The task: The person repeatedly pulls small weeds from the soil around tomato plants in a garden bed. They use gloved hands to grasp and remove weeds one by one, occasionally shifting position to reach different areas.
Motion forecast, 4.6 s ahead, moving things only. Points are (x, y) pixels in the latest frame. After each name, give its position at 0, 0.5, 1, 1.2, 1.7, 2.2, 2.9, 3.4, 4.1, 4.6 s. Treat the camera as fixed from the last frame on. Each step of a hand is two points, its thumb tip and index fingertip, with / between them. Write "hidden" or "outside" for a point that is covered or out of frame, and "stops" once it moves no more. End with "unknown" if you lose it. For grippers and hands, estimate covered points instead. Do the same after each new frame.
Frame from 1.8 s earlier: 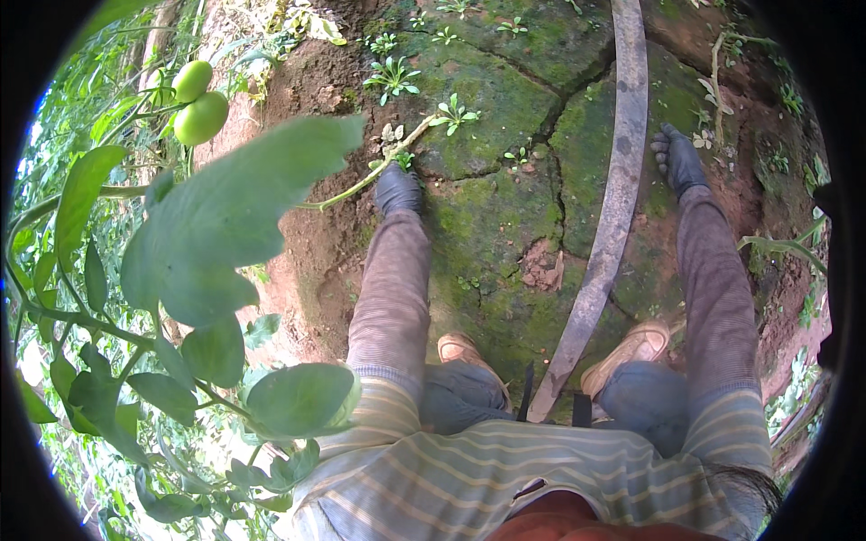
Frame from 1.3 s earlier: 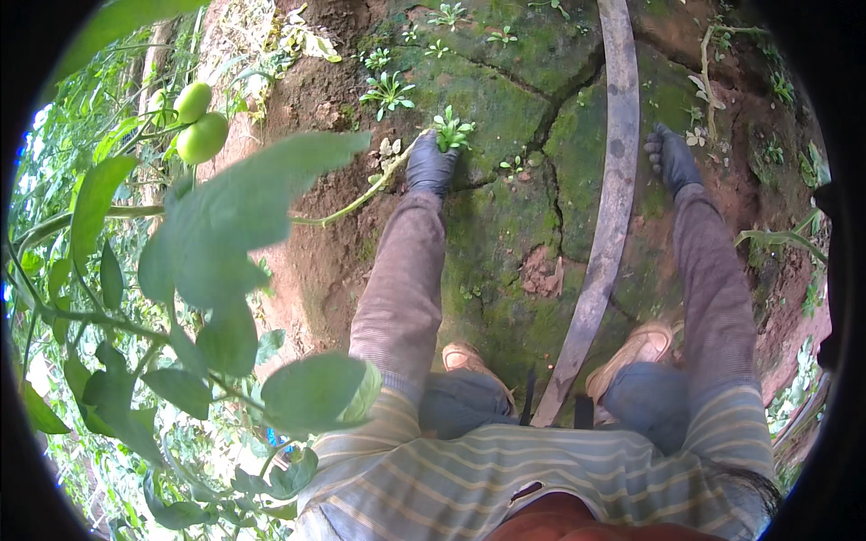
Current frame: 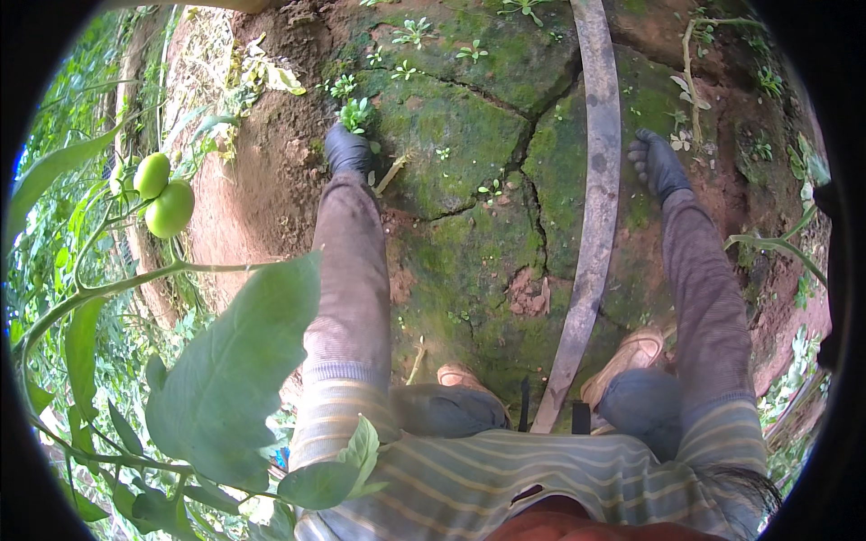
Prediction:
bunch of small green weeds: (356, 115) (238, 100) (238, 100) (238, 100) (238, 100) hidden hidden hidden hidden hidden
bunch of green weed seedlings: (342, 87) (342, 87) (342, 87) (342, 87) (342, 87) (342, 87) (342, 87) (343, 92) (400, 78) (416, 59)
left hand: (355, 124)/(356, 118) (285, 145)/(265, 140) (513, 262)/(502, 243) (502, 258)/(498, 246) (404, 169)/(394, 166) (368, 118)/(357, 113) (384, 93)/(373, 92) (342, 114)/(328, 107) (402, 95)/(390, 91) (421, 69)/(409, 69)
right hand: (640, 129)/(634, 143) (638, 131)/(631, 145) (630, 137)/(621, 155) (623, 136)/(616, 154) (618, 133)/(615, 156) (624, 143)/(620, 165) (637, 148)/(632, 164) stops

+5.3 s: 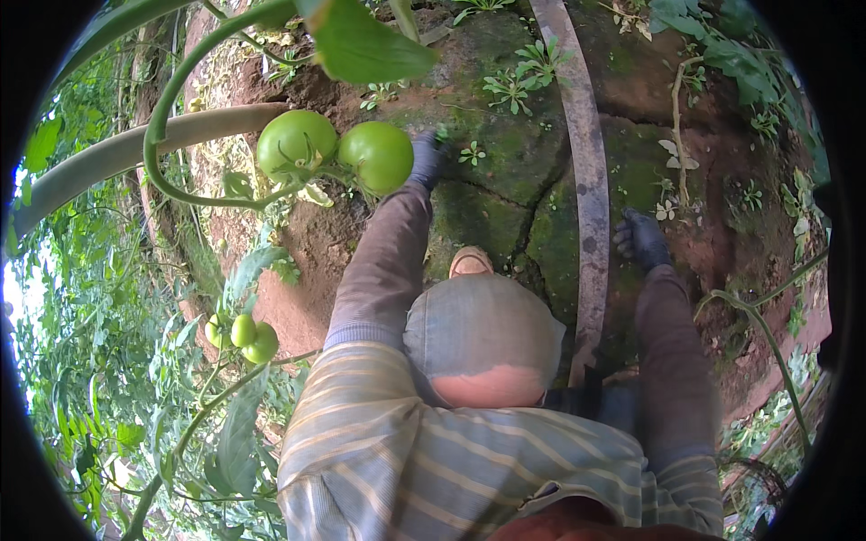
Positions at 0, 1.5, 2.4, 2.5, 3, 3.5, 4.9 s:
bunch of green weed seedlings: (440, 135) (565, 63) (278, 204) stops
left hand: (451, 142)/(445, 137) (544, 73)/(539, 66) (291, 202)/(284, 194) (305, 188)/(296, 183) (481, 147)/(478, 140) (478, 146)/(475, 139) (480, 156)/(477, 146)
right hand: (626, 206)/(619, 227) (620, 210)/(613, 229) (620, 206)/(612, 225) (620, 207)/(612, 226) (809, 194)/(803, 174) (787, 196)/(789, 193) (800, 426)/(804, 415)

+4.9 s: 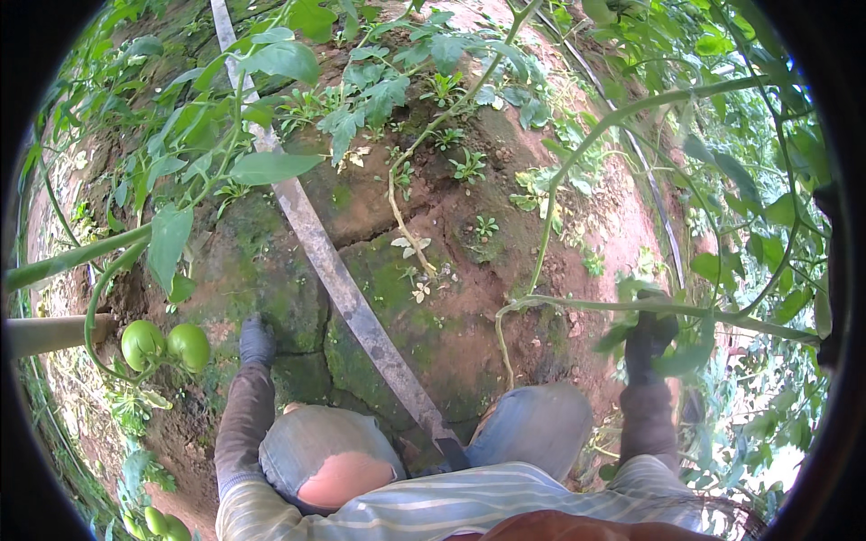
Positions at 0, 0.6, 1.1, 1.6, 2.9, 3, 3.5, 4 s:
leafy tomato sprig: (368, 97) (368, 97) (368, 97) (368, 97) (417, 79) (415, 75) (437, 133) (410, 145)
left hand: (268, 327)/(263, 320) (272, 327)/(267, 320) (266, 316)/(257, 312) (215, 258)/(207, 249) (199, 273)/(197, 265) (198, 278)/(197, 272) (195, 284)/(202, 275) (196, 289)/(195, 280)
right hand: (646, 303)/(642, 295) (636, 314)/(638, 299) (346, 294)/(328, 256) (227, 209)/(218, 197) (494, 69)/(493, 69) (489, 61)/(486, 65) (494, 57)/(483, 63) (383, 210)/(377, 208)

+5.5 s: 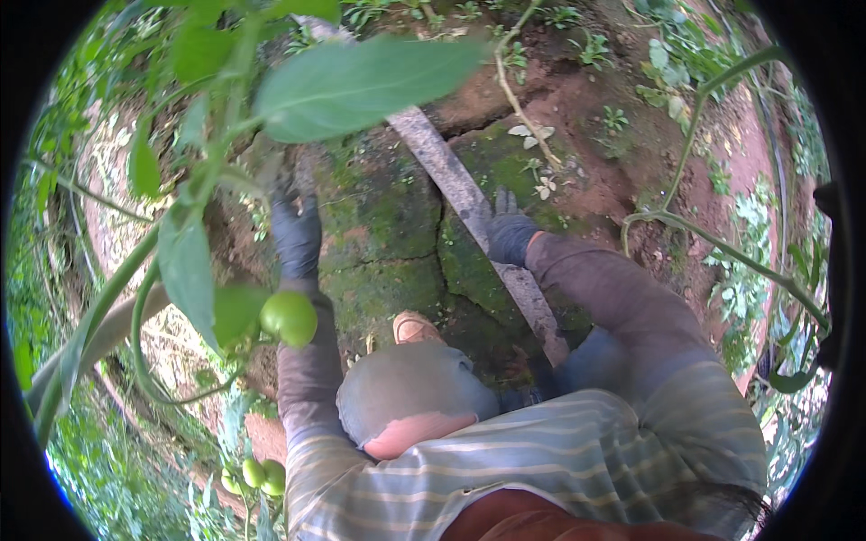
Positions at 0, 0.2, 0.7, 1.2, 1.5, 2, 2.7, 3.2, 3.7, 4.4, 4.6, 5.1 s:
handful of small green weeds: (593, 51) (593, 51) (593, 51) (593, 51) (593, 51) (593, 51) (590, 49) (597, 42) (545, 22) (496, 66) (496, 66) (496, 21)
left hand: (311, 193)/(285, 170) (297, 196)/(268, 174) (285, 202)/(258, 174) (282, 193)/(258, 167) (270, 194)/(248, 169) (257, 189)/(243, 172) (258, 183)/(245, 170) (258, 188)/(246, 176) (264, 189)/(252, 177) (263, 178)/(250, 167) stops
right hand: (493, 243)/(488, 200) (493, 238)/(488, 202) (498, 244)/(492, 205) (495, 231)/(493, 208) (582, 108)/(583, 102) (613, 132)/(620, 128) (590, 62)/(599, 61) (596, 53)/(600, 48) (557, 24)/(557, 23) (516, 74)/(509, 68) (514, 72)/(511, 71) (511, 36)/(512, 28)

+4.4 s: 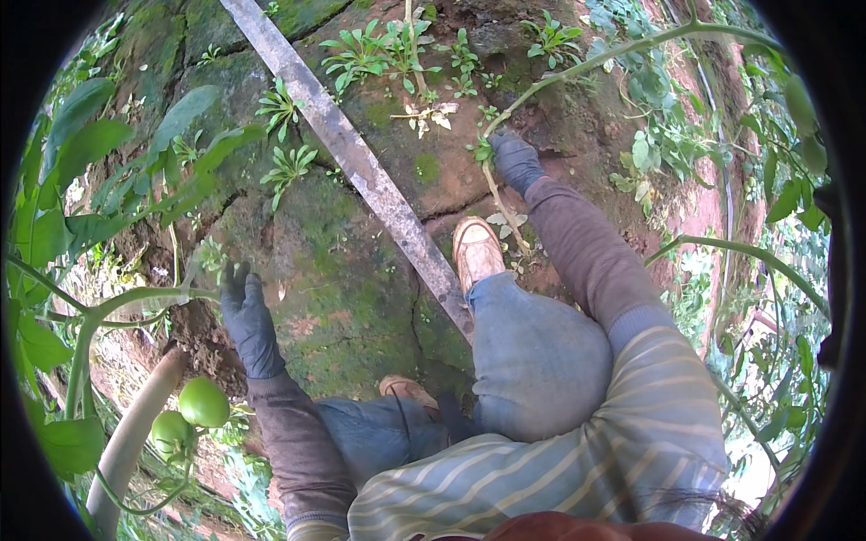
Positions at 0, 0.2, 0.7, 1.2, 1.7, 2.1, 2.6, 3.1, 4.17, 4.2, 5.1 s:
handful of small green weeds: (482, 149) (481, 148) (489, 100) (473, 94) (455, 73) (445, 49) (482, 20) hidden hidden hidden hidden
left hand: (250, 278)/(232, 260) (251, 277)/(232, 259) (247, 275)/(230, 259) (246, 267)/(227, 254) (247, 276)/(229, 265) (253, 285)/(233, 271) (260, 297)/(235, 281) (265, 298)/(238, 281) (265, 293)/(240, 275) stops
right hand: (495, 150)/(489, 141) (494, 147)/(490, 143) (497, 109)/(498, 98) (483, 107)/(485, 96) (467, 84)/(465, 72) (454, 55)/(457, 47) (476, 34)/(472, 25) (465, 65)/(468, 65) (543, 9)/(535, 2) (525, 27)/(518, 19) (434, 111)/(427, 106)

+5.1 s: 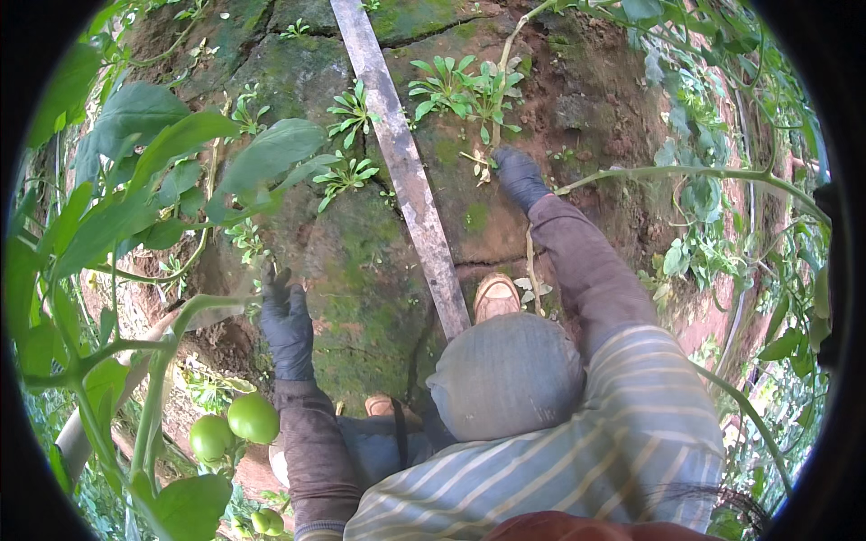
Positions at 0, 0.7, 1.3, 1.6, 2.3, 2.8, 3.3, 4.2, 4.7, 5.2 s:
large leafy weed clump: (463, 89) (455, 85) (440, 86) (430, 89) (634, 71) stops
broad-leaved tomato sprig: hidden hidden hidden hidden outside outside outside outside (641, 85) (600, 194)
left hand: (294, 288)/(271, 264) (299, 293)/(274, 267) (300, 294)/(275, 267) (301, 295)/(276, 270) (302, 293)/(279, 268) (305, 293)/(284, 272) (300, 291)/(280, 269) (305, 290)/(289, 270) (308, 299)/(290, 273) (308, 300)/(292, 276)
right hand: (497, 161)/(493, 153) (471, 109)/(472, 113) (470, 96)/(465, 89) (444, 92)/(442, 90) (529, 91)/(536, 89) (487, 101)/(499, 95) (491, 97)/(497, 100) (753, 166)/(742, 138) (770, 145)/(758, 126) (614, 133)/(609, 138)

